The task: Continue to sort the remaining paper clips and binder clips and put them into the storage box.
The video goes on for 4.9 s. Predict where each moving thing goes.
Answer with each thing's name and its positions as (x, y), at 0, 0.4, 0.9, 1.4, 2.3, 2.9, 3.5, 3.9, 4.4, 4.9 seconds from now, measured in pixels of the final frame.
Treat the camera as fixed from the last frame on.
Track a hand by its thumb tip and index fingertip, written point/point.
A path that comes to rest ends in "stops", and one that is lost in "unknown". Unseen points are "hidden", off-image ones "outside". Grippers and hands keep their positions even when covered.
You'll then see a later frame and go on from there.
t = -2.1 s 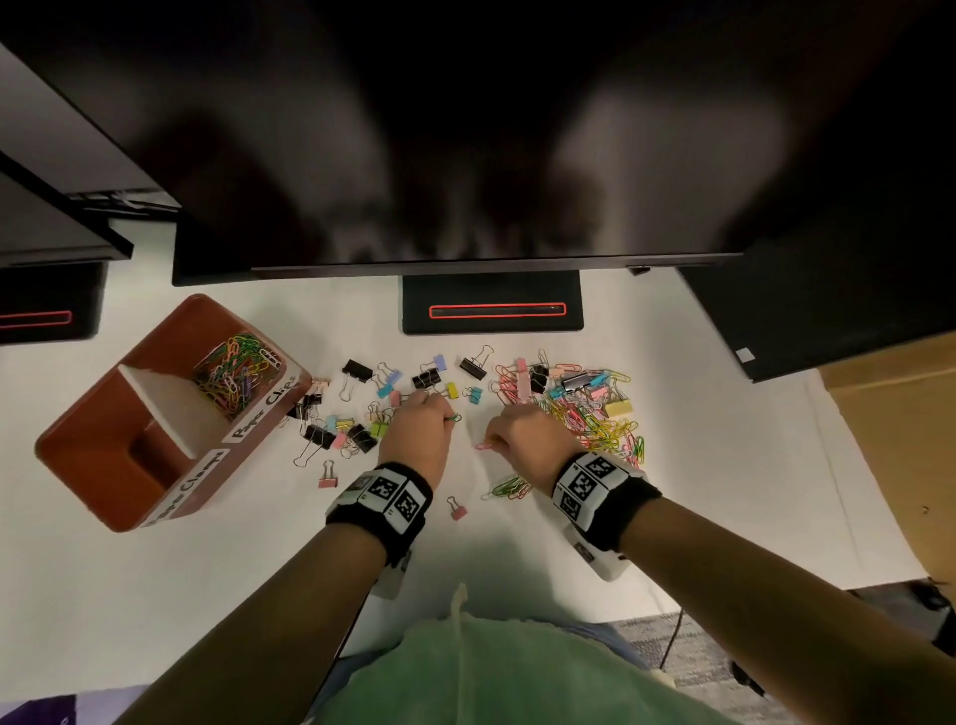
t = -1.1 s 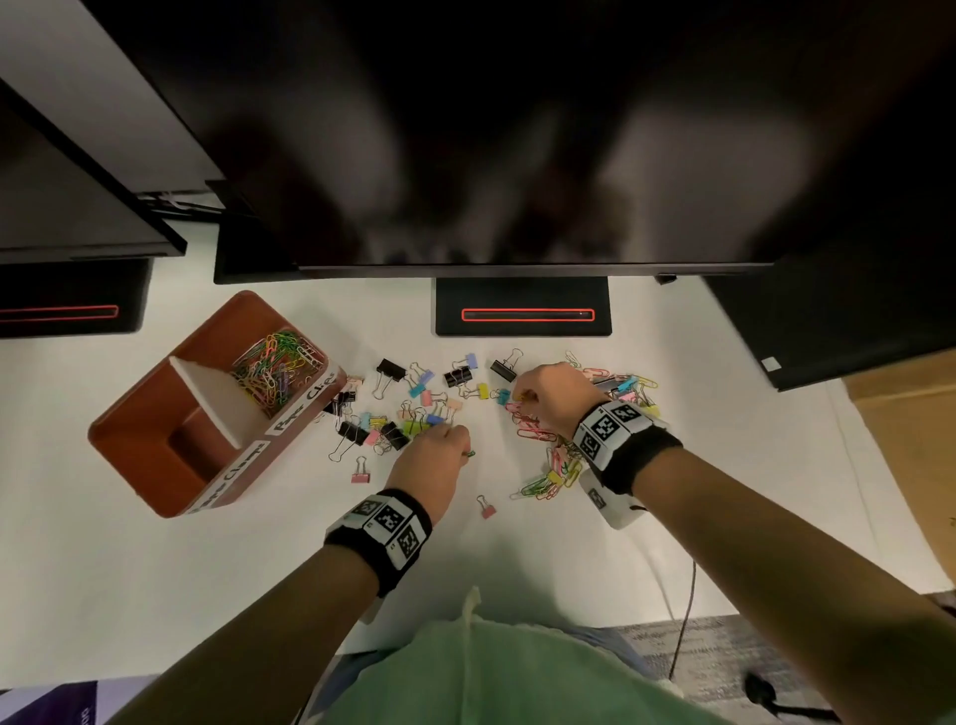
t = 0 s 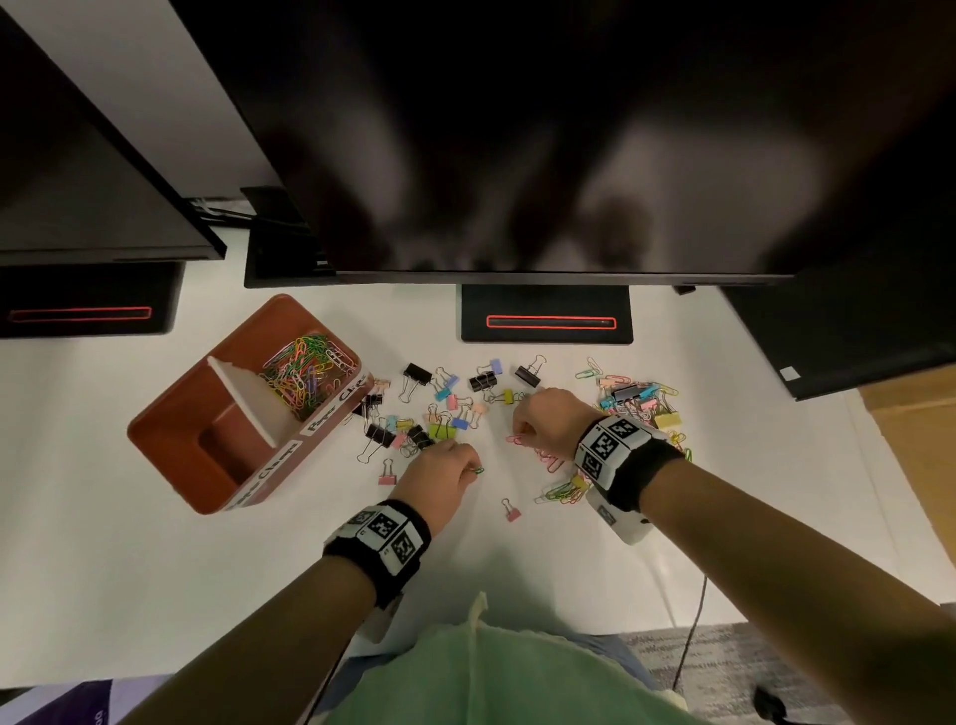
green paper clips: (478, 471) (332, 381) hidden hidden hidden hidden hidden hidden hidden hidden
pink paper clips: (514, 438) (394, 374) hidden hidden hidden hidden hidden hidden hidden hidden
pink and red paper clips: hidden hidden hidden (556, 454) (558, 438) (533, 452) (274, 382) hidden hidden hidden
left hand: (472, 466)/(475, 457) (333, 389)/(333, 375) (354, 405)/(358, 378) (560, 460)/(567, 428) (551, 437)/(547, 428) (511, 449)/(516, 444) (287, 400)/(271, 379) (401, 424)/(407, 394) (554, 478)/(571, 459) (587, 494)/(589, 436)
right hand: (514, 435)/(520, 435) (398, 378)/(398, 374) (385, 371)/(375, 360) (612, 375)/(601, 355) (576, 427)/(570, 423) (566, 413)/(560, 418) (290, 357)/(286, 337) (485, 393)/(475, 381) (647, 521)/(638, 515) (617, 486)/(609, 461)

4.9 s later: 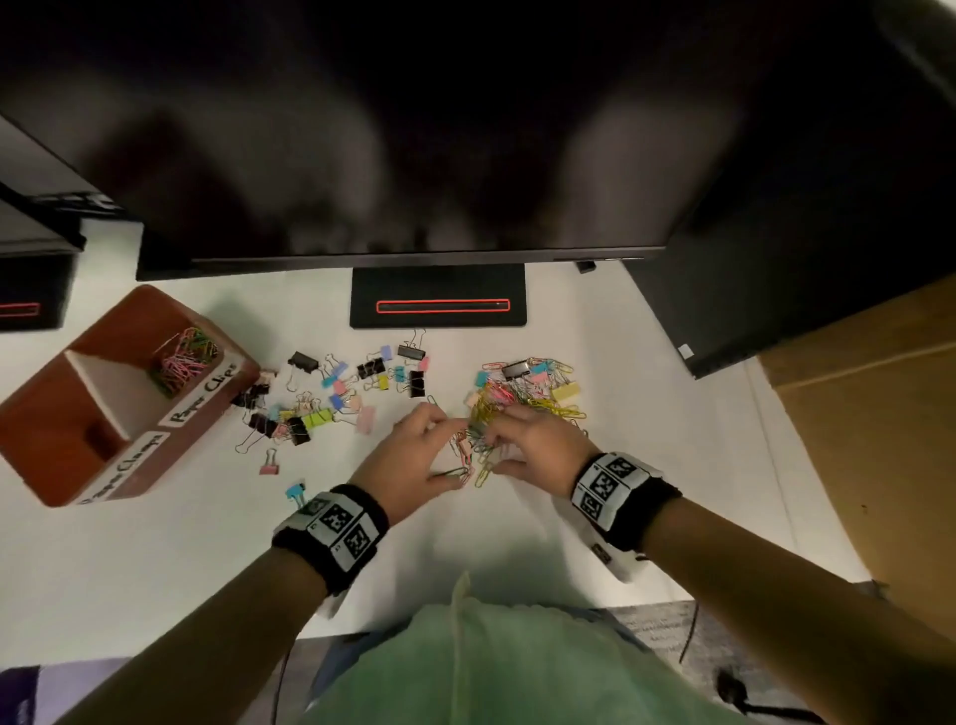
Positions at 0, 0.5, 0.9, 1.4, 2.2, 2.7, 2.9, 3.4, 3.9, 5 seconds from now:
red paper clips: (460, 450) (449, 457) (447, 460) (448, 455) (326, 380) hidden hidden hidden hidden hidden
bunch of green paper clips: hidden hidden (458, 419) (450, 423) (390, 379) (123, 349) hidden hidden hidden hidden
yellow-green paper clips: hidden hidden hidden hidden hidden hidden hidden (432, 406) (442, 404) (425, 438)
left hand: (462, 480)/(468, 421) (442, 465)/(446, 446) (435, 459)/(437, 454) (431, 458)/(437, 454) (322, 395)/(322, 392) (90, 349)/(101, 324) (217, 378)/(228, 358) (433, 407)/(417, 397) (439, 404)/(436, 396) (419, 441)/(425, 425)
right hand: (495, 471)/(490, 446) (470, 428)/(467, 427) (485, 426)/(467, 418) (463, 431)/(453, 412) (398, 384)/(396, 375) (125, 360)/(129, 334) (298, 354)/(289, 347) (453, 368)/(446, 366) (497, 427)/(489, 430) (493, 404)/(486, 403)

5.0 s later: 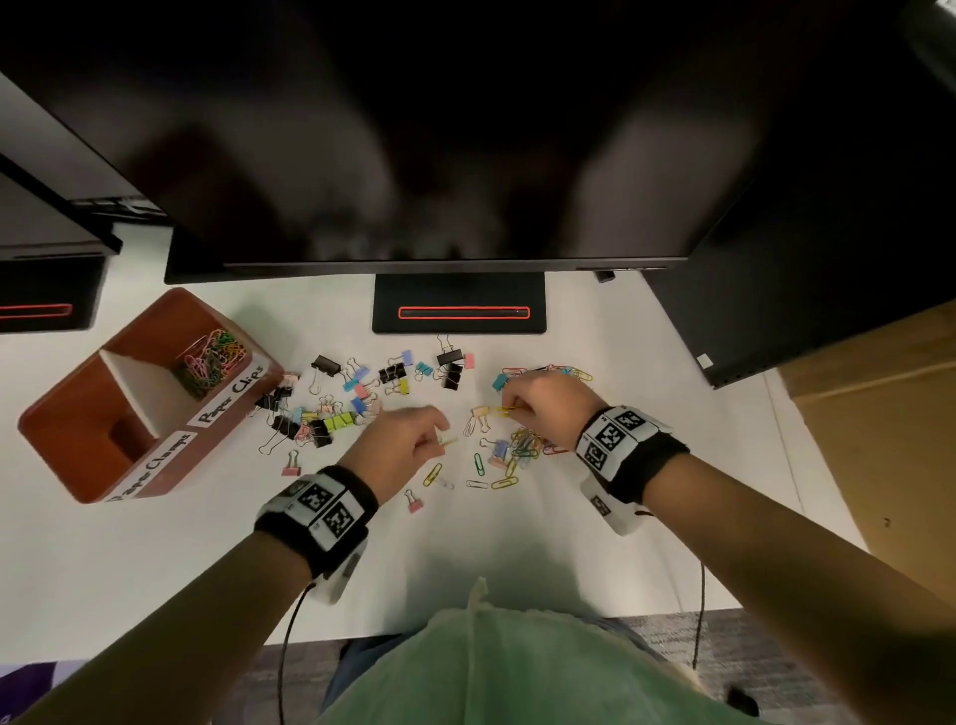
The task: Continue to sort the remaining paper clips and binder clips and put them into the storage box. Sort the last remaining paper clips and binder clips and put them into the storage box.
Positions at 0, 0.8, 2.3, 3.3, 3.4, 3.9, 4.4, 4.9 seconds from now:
yellow paper clips: (502, 411) (472, 399) hidden hidden hidden hidden hidden hidden
yellow-green paper clips: (447, 442) (449, 465) hidden hidden hidden hidden hidden hidden
left hand: (441, 445)/(447, 429) (433, 469)/(440, 458) (470, 453)/(472, 426) (464, 441)/(471, 438) (464, 437)/(470, 430) (457, 445)/(447, 447) (479, 473)/(473, 474) (464, 444)/(466, 441)
right hand: (514, 410)/(507, 408) (486, 401)/(479, 390) (522, 480)/(517, 462) (517, 439)/(512, 435) (517, 440)/(514, 437) (515, 438)/(512, 436) (525, 493)/(514, 487) (518, 491)/(515, 492)

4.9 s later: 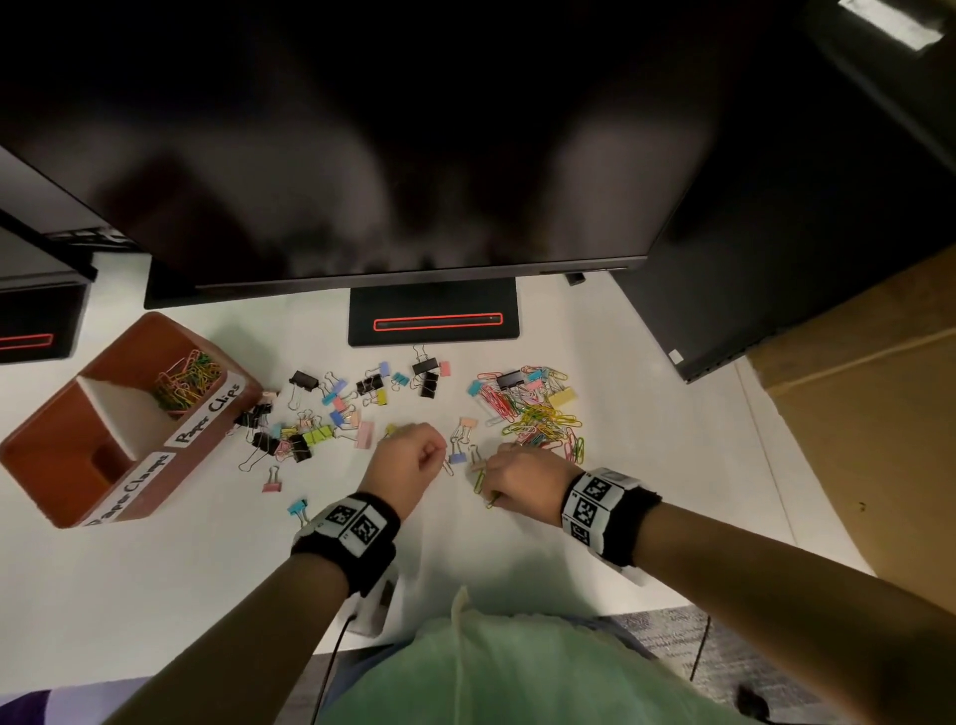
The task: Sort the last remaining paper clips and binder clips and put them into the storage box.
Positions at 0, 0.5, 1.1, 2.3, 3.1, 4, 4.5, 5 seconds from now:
yellow paper clips: (481, 483) (476, 481) (507, 451) hidden hidden hidden hidden hidden
left hand: (441, 451)/(443, 448) (460, 428)/(455, 427) (432, 425)/(427, 426) (377, 446)/(379, 448) (189, 450)/(198, 418) (244, 460)/(246, 455) (269, 455)/(279, 423) (303, 484)/(304, 417)
right hand: (496, 495)/(494, 496) (483, 473)/(479, 470) (512, 448)/(508, 447) (491, 472)/(491, 478) (204, 363)/(209, 350) (332, 410)/(329, 403) (335, 423)/(330, 394) (352, 475)/(338, 406)

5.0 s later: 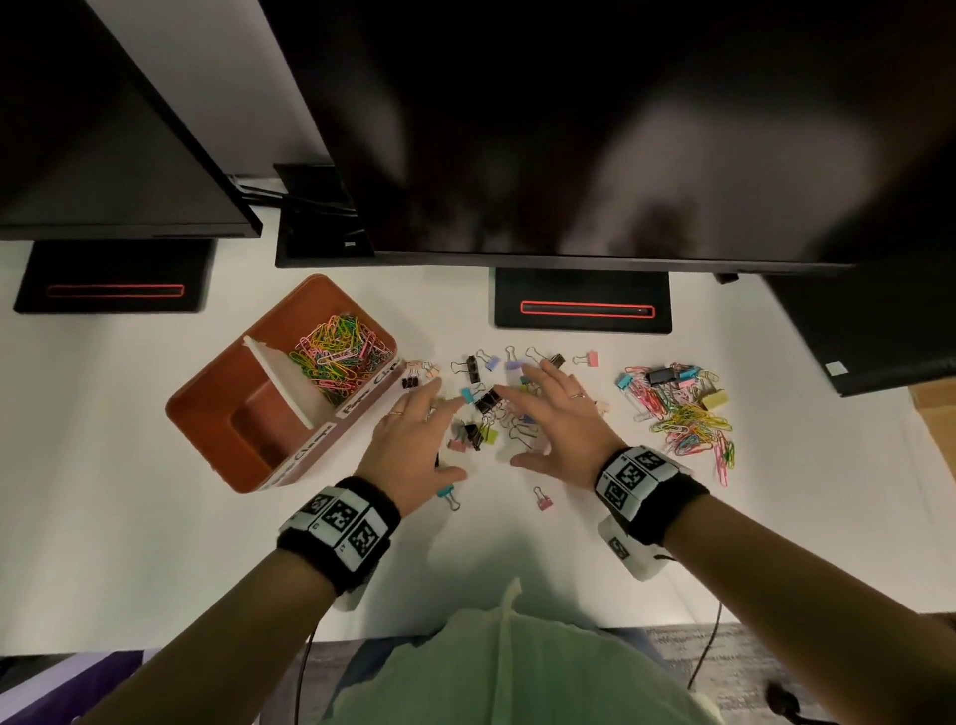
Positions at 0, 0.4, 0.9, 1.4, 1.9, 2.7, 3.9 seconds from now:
left hand: (463, 466)/(462, 397) (470, 449)/(476, 432) (482, 499)/(469, 486) (654, 457)/(647, 421) (687, 451)/(676, 413) (648, 412)/(646, 407) (445, 394)/(457, 376)
right hand: (512, 460)/(499, 389) (543, 421)/(528, 413) (586, 398)/(572, 383) (725, 482)/(731, 434) (712, 479)/(705, 412) (705, 416)/(697, 402) (567, 346)/(552, 337)

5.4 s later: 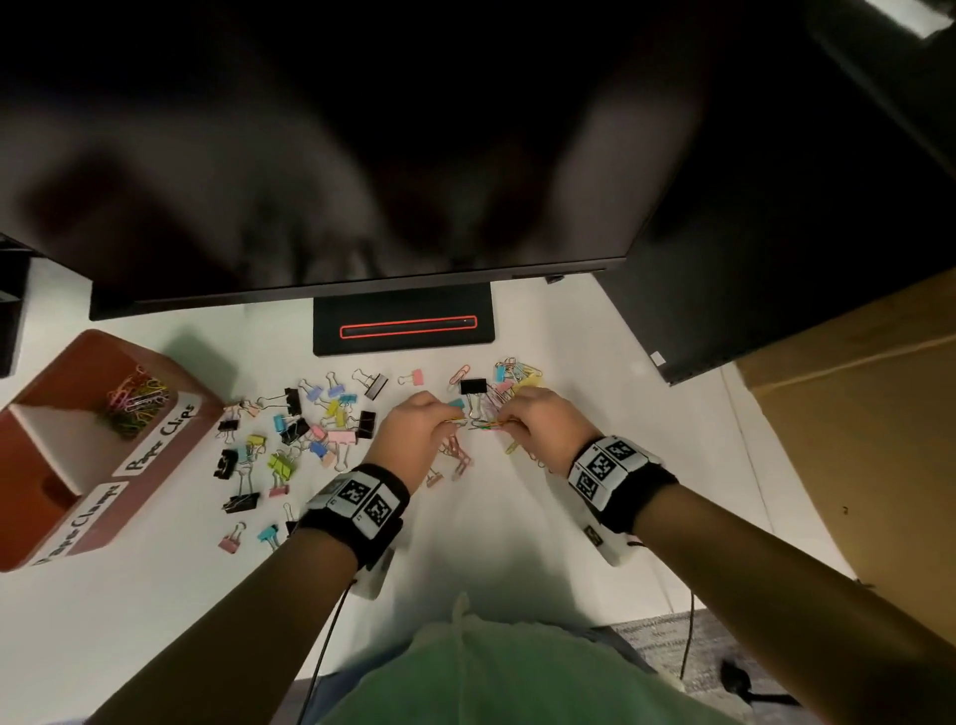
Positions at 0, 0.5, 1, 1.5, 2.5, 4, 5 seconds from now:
bunch of mixed-color paper clips: (490, 423) (317, 416) (69, 396) hidden hidden hidden hidden
small bunch of pink paper clips: hidden hidden hidden (456, 458) (456, 458) (473, 449) (474, 438)
left hand: (453, 424)/(462, 412) (193, 404)/(187, 388) (32, 423)/(42, 372) (362, 455)/(370, 425) (453, 464)/(455, 437) (470, 452)/(467, 452) (468, 435)/(466, 430)
right hand: (505, 423)/(499, 419) (330, 419)/(325, 410) (85, 401)/(87, 371) (487, 466)/(507, 403) (521, 471)/(494, 434) (496, 448)/(492, 446) (498, 432)/(500, 426)

